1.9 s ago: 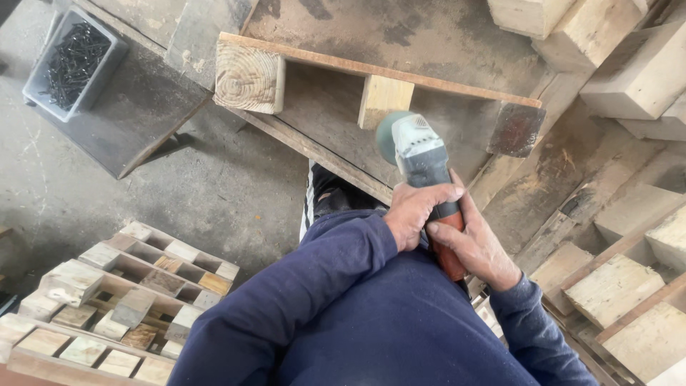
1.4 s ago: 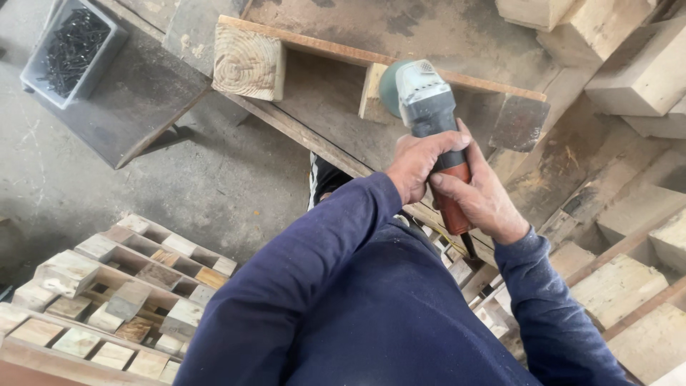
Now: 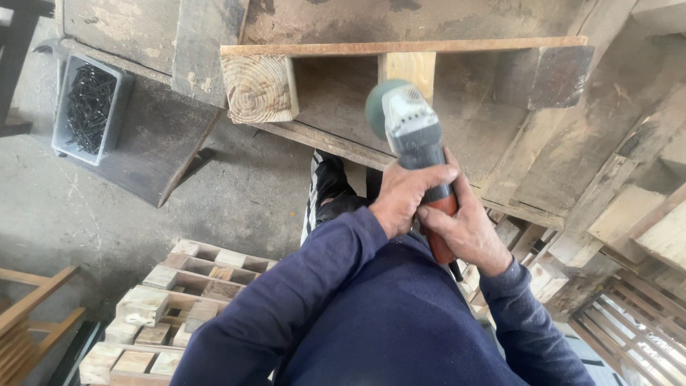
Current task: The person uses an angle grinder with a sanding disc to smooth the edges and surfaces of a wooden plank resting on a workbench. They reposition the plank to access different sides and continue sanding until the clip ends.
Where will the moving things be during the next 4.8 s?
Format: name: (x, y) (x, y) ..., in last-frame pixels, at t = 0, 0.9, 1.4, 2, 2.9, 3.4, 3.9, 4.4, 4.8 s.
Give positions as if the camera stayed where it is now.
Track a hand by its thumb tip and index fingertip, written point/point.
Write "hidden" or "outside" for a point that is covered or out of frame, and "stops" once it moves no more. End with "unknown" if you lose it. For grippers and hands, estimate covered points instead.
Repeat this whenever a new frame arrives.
angle grinder with sanding disc: (422, 155) (411, 172) (408, 147) (402, 152) (423, 182) (451, 175) (394, 173) (427, 168) (448, 143)
left hand: (449, 174)/(444, 162) (436, 189)/(432, 177) (432, 169)/(431, 156) (428, 167)/(428, 160) (446, 202)/(444, 188) (469, 202)/(468, 192) (418, 189)/(418, 178) (454, 184)/(448, 172) (474, 158)/(468, 151)
right hand: (420, 212)/(446, 150) (406, 225)/(431, 170) (402, 213)/(436, 147) (397, 210)/(429, 146) (412, 234)/(447, 178) (430, 229)/(472, 177) (390, 228)/(424, 166) (421, 221)/(452, 163) (443, 198)/(472, 138)

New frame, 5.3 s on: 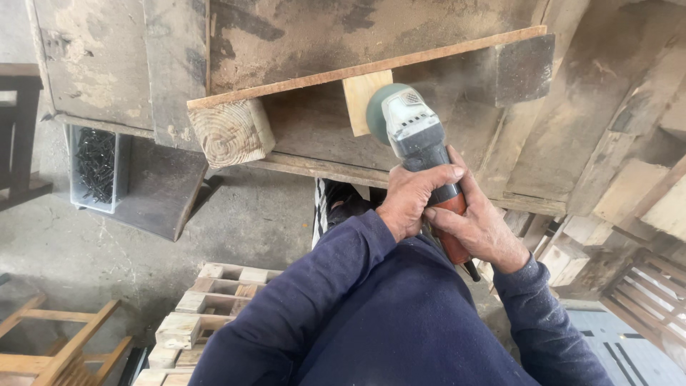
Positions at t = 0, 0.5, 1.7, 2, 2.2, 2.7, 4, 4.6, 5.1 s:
angle grinder with sanding disc: (427, 159) (424, 191) (433, 143) (434, 161) (416, 129) (328, 107) (269, 89) (326, 85) (258, 81)
left hand: (455, 170)/(449, 160) (452, 204)/(450, 192) (462, 154)/(461, 149) (463, 164)/(459, 154) (444, 135)/(445, 127) (351, 107)/(360, 94) (287, 82)/(290, 70) (345, 81)/(345, 67) (277, 73)/(280, 60)
right hand: (430, 214)/(450, 147) (427, 247)/(449, 178) (446, 204)/(457, 137) (444, 214)/(453, 139) (430, 189)/(441, 115) (353, 161)/(349, 84) (312, 132)/(274, 57) (363, 132)/(337, 56) (310, 118)/(263, 48)

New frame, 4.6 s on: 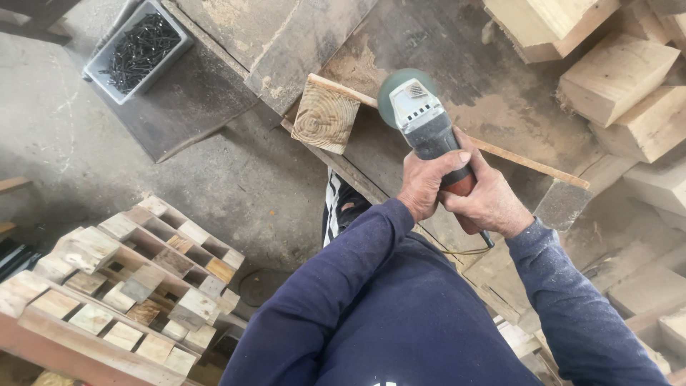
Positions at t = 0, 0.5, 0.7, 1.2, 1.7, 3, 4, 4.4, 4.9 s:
angle grinder with sanding disc: (436, 143) (391, 107) (385, 102) (439, 147) (459, 179) (518, 199) (528, 216) (583, 221) (604, 226)
left hand: (461, 153)/(457, 138) (419, 115)/(415, 101) (413, 109)/(409, 95) (467, 158)/(463, 143) (488, 199)/(483, 179) (538, 220)/(531, 202) (540, 239)/(535, 226) (581, 244)/(559, 231) (608, 255)/(582, 236)
right hand: (445, 196)/(457, 127) (416, 163)/(411, 85) (412, 156)/(399, 75) (458, 201)/(460, 129) (469, 239)/(490, 173) (516, 252)/(540, 191) (504, 252)/(550, 220) (547, 236)/(587, 229) (567, 225)/(586, 227)

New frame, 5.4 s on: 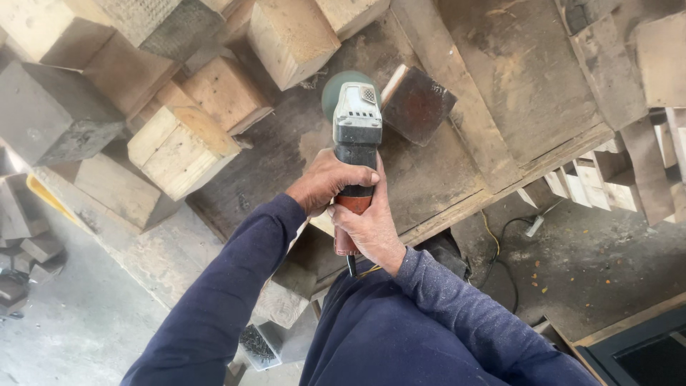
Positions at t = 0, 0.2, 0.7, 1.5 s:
angle grinder with sanding disc: (355, 157) (362, 175) (344, 204) (346, 235)
left hand: (379, 174)/(380, 162) (384, 192)/(383, 181) (364, 217)/(363, 204) (368, 239)/(365, 229)
right hand: (334, 211)/(369, 154) (339, 226)/(375, 167) (340, 259)/(361, 189) (368, 286)/(356, 218)

